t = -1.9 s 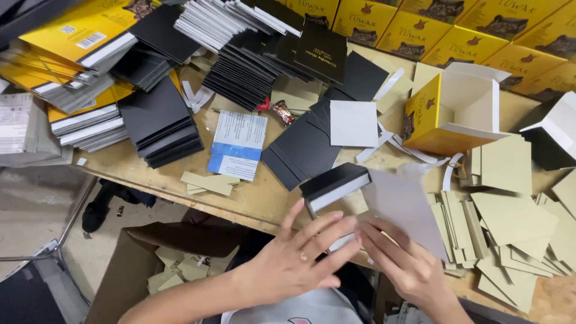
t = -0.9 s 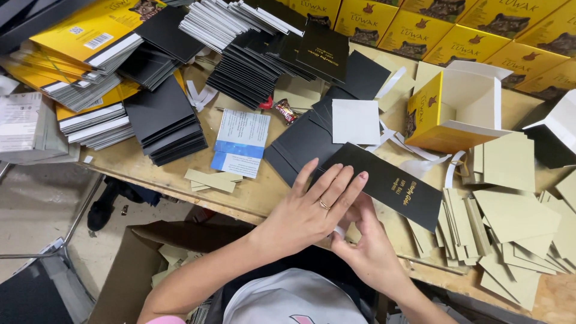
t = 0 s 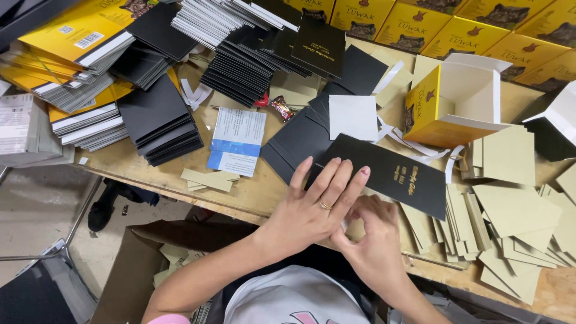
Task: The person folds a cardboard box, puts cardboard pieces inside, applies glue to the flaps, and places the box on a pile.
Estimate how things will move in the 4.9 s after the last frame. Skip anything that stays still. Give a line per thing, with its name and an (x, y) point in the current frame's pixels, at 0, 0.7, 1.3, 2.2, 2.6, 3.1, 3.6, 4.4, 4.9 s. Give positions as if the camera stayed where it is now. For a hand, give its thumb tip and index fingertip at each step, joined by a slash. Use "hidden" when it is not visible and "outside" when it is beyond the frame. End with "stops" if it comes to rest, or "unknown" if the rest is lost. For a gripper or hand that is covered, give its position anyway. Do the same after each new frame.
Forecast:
black cardboard box with gold lettering and white interior: (360, 187) (322, 184) (374, 208) (374, 206) (372, 200) (363, 194) (334, 211) (335, 206) (333, 205)
white tape backing strip: (344, 225) (467, 219) hidden hidden hidden hidden hidden hidden hidden
white tape backing strip: hidden hidden (358, 202) (351, 210) (348, 207) (329, 220) (305, 245) (333, 238) (334, 239)
left hand: (345, 198)/(365, 170) (321, 232)/(309, 145) (347, 260)/(360, 160) (362, 248)/(365, 170) (355, 249)/(360, 169) (324, 238)/(348, 179) (343, 245)/(289, 210) (309, 245)/(304, 218) (314, 242)/(306, 217)
right hand: (336, 223)/(346, 220) (453, 241)/(457, 244) (355, 237)/(365, 231) (369, 231)/(359, 214) (376, 214)/(379, 209) (373, 219)/(377, 218) (375, 287)/(387, 253) (353, 254)/(359, 215) (356, 246)/(359, 215)

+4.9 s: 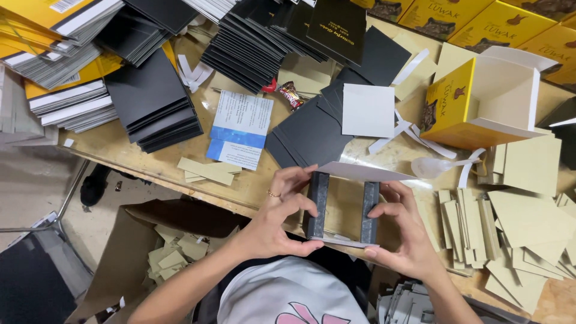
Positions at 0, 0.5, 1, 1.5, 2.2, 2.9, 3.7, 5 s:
black cardboard box with gold lettering and white interior: (346, 205) (344, 205) (343, 206) (368, 212) (386, 214) (350, 197) (364, 199) (333, 201)
white tape backing strip: (344, 242) (341, 236) (339, 236) (371, 246) (377, 239) (440, 323) hidden hidden
left hand: (323, 245)/(317, 219) (321, 235)/(316, 212) (301, 232)/(309, 188) (363, 267)/(364, 185) (360, 230)/(387, 200) (331, 258)/(330, 155) (336, 241)/(345, 169) (328, 241)/(329, 177)
right hand: (366, 249)/(371, 216) (364, 241)/(372, 217) (376, 232)/(390, 210) (366, 266)/(362, 259) (364, 265)/(366, 258) (428, 313)/(486, 205) (372, 241)/(379, 174) (337, 226)/(319, 210)

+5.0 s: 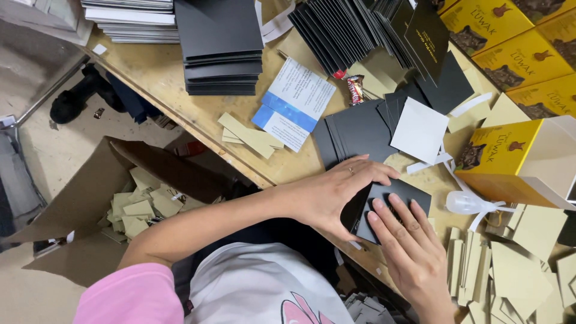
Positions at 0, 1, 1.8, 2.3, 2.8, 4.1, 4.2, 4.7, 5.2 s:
black cardboard box with gold lettering and white interior: (385, 211) (390, 211) (401, 217) (405, 238) (377, 252) (406, 223) (402, 226) (400, 230) (396, 232)
left hand: (363, 247)/(388, 186) (362, 247)/(401, 181) (367, 243)/(409, 184) (414, 183)/(363, 197) (387, 223)/(383, 208) (416, 181)/(426, 179) (415, 180)/(420, 180) (401, 178)/(411, 175) (396, 185)/(394, 191)
right hand: (383, 237)/(371, 216) (362, 260)/(376, 209) (385, 254)/(376, 222) (403, 273)/(444, 236) (407, 242)/(405, 220) (424, 184)/(423, 185) (422, 188)/(419, 185) (421, 193)/(423, 183) (416, 199)/(415, 199)

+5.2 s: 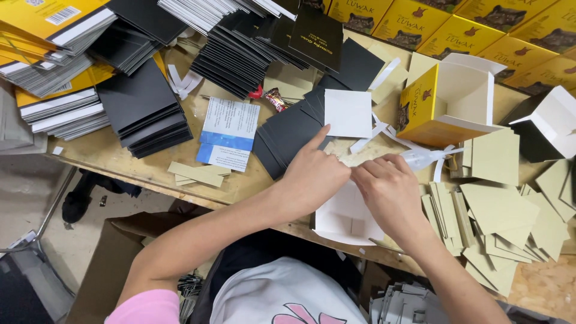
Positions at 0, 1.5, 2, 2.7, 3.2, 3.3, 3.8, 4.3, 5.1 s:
black cardboard box with gold lettering and white interior: (348, 209) (347, 208) (347, 217) (345, 225) (348, 223) (346, 224) (341, 227) (339, 236) (343, 227)
left hand: (331, 167)/(331, 173) (337, 168)/(344, 164) (335, 177)/(335, 179) (354, 177)/(355, 179) (352, 175)/(354, 175) (350, 175)/(353, 175) (340, 185)/(344, 183) (330, 195)/(329, 207) (343, 180)/(350, 180)
right hand: (356, 173)/(356, 173) (363, 183)/(366, 168) (368, 188)/(368, 191) (376, 188)/(372, 184) (368, 185)/(366, 184) (370, 185)/(364, 183) (367, 186)/(361, 183) (368, 203)/(365, 205) (359, 194)/(361, 186)

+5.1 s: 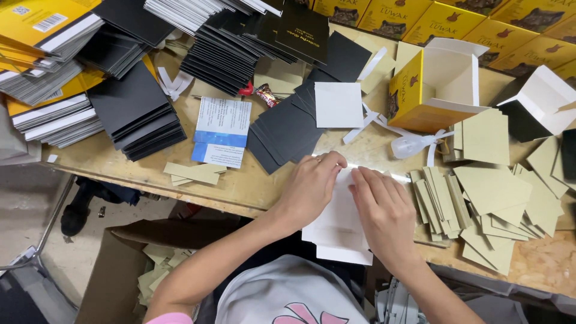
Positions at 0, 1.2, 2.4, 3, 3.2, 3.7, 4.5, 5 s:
black cardboard box with gold lettering and white interior: (340, 214) (350, 176) stops
small bunch of tan cardboard strips: (193, 174) (197, 173) (205, 185) (222, 174) (222, 180) (232, 187) stops
single tan cardboard strip: hidden hidden hidden hidden hidden hidden (435, 189) (450, 187)
left hand: (337, 168)/(344, 168) (228, 171)/(229, 157) (209, 186)/(220, 178) (237, 185)/(235, 168) (230, 196)/(226, 169) (234, 197)/(233, 182) (242, 190)/(243, 175) (245, 192)/(245, 178)
right hand: (353, 181)/(354, 173) (370, 162)/(374, 145) (209, 189)/(198, 181) (208, 182)/(215, 160) (214, 187)/(213, 171) (224, 198)/(219, 178) (428, 195)/(443, 182) (452, 194)/(456, 194)

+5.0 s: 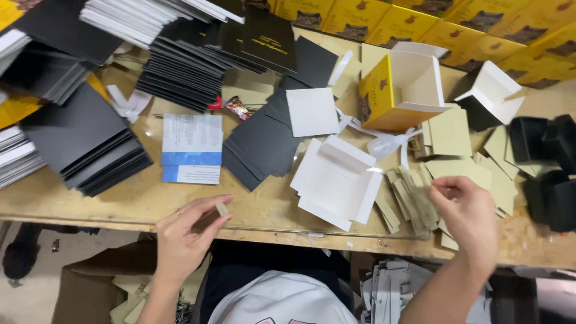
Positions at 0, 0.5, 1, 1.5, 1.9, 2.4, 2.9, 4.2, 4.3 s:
black cardboard box with gold lettering and white interior: (337, 182) (337, 182) (337, 182) (337, 182) (337, 182) (337, 182) (337, 182) (350, 180) (348, 188)
small bunch of tan cardboard strips: (218, 212) (216, 211) (217, 213) (219, 217) (221, 216) (215, 217) (226, 196) (186, 184) (186, 184)
single tan cardboard strip: (427, 183) (232, 204) (229, 208) (232, 212) (234, 210) (274, 201) (313, 196) (424, 181) (421, 184)
left hand: (230, 215)/(228, 200) (225, 218)/(222, 200) (225, 223)/(221, 199) (226, 224)/(225, 203) (227, 223)/(224, 204) (224, 223)/(223, 206) (217, 205)/(221, 187) (323, 186)/(327, 171) (320, 180)/(329, 159)
right hand: (430, 190)/(432, 188) (233, 212)/(231, 204) (234, 213)/(223, 206) (225, 223)/(214, 205) (226, 223)/(218, 208) (282, 201)/(279, 185) (295, 207)/(299, 172) (396, 185)/(394, 160) (395, 188)/(396, 178)

